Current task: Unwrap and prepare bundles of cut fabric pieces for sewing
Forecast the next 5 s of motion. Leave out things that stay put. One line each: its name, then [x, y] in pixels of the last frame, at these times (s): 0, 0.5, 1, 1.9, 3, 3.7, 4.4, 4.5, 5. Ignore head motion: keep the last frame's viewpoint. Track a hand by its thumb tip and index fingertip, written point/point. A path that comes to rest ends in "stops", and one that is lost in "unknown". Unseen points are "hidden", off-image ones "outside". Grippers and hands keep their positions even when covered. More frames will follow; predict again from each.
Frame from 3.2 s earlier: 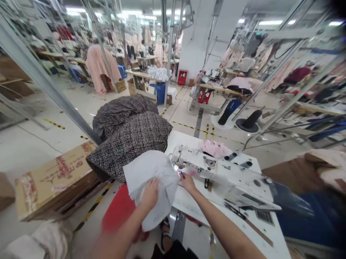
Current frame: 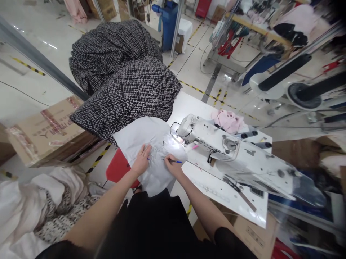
blue pen: [173, 160] [177, 159] [187, 161] [184, 165] [175, 158] [177, 157] [178, 157] [180, 157] [173, 163]
left hand: [147, 157]/[151, 147] [148, 157]/[151, 147] [147, 157]/[152, 148] [154, 173]/[158, 170] [153, 174]/[164, 164] [152, 173]/[164, 164] [153, 173]/[164, 164] [153, 173]/[163, 164] [156, 168]/[162, 163]
right hand: [166, 159]/[166, 162] [169, 156]/[169, 159] [176, 157]/[175, 159] [175, 162]/[175, 163] [168, 156]/[167, 157] [171, 157]/[169, 159] [172, 157]/[172, 159] [173, 157]/[174, 158] [165, 165]/[165, 167]

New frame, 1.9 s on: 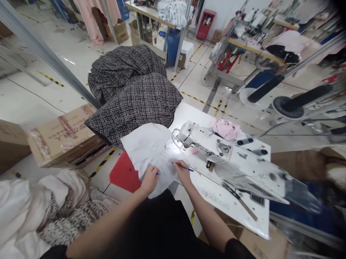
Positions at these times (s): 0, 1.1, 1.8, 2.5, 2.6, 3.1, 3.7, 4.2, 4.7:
blue pen: [183, 167] [175, 161] [177, 160] [178, 160] [179, 160] [173, 166] [168, 167] [191, 167] [205, 164]
left hand: [156, 174]/[159, 172] [154, 175]/[165, 166] [154, 175]/[165, 166] [154, 175]/[165, 167] [154, 175]/[164, 166] [157, 170]/[163, 166] [159, 168]/[164, 166] [163, 174]/[165, 160] [159, 167]/[163, 159]
right hand: [175, 164]/[175, 165] [169, 159]/[168, 160] [171, 160]/[170, 161] [172, 160]/[172, 162] [173, 159]/[174, 161] [166, 166]/[166, 168] [161, 166]/[162, 169] [189, 164]/[187, 167] [199, 166]/[205, 162]

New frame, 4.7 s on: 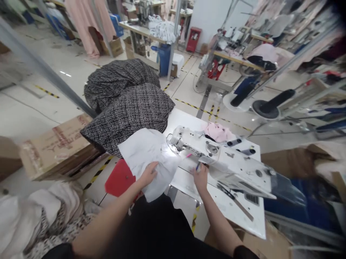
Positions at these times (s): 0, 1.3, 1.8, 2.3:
light grey fabric piece: [150, 160] outside hidden outside
left hand: [155, 172]/[158, 163] outside outside outside
right hand: [193, 168]/[198, 164] outside unknown

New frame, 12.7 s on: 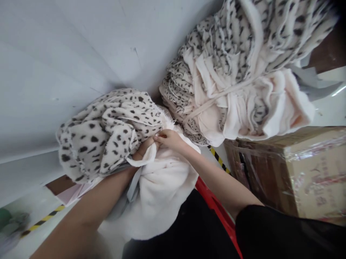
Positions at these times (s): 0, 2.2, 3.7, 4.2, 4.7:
bundle of spotted and cream fleece pieces: [135, 155] [142, 140] [135, 160] [141, 154] [142, 155]
cream fabric tie strip: [150, 153] [151, 145] [152, 148] [154, 146] [152, 143]
left hand: [164, 136]/[163, 136] [145, 148]/[151, 143] [148, 154]/[142, 157] [150, 150]/[148, 147] [158, 152]/[156, 151]
right hand: [157, 136]/[160, 138] [155, 153]/[150, 140] [153, 147]/[158, 152] [154, 139]/[161, 146] [150, 136]/[155, 143]

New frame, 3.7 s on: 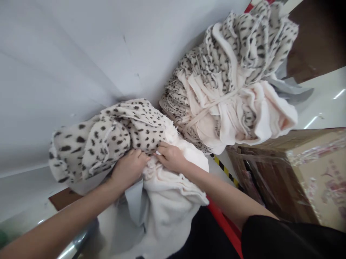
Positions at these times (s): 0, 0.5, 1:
bundle of spotted and cream fleece pieces: [138, 165] [143, 161] [144, 161]
left hand: [150, 160]/[144, 164] [151, 157]/[150, 154] [159, 158]/[157, 158]
right hand: [154, 153]/[159, 158] [155, 146]/[162, 153] [152, 144]/[156, 150]

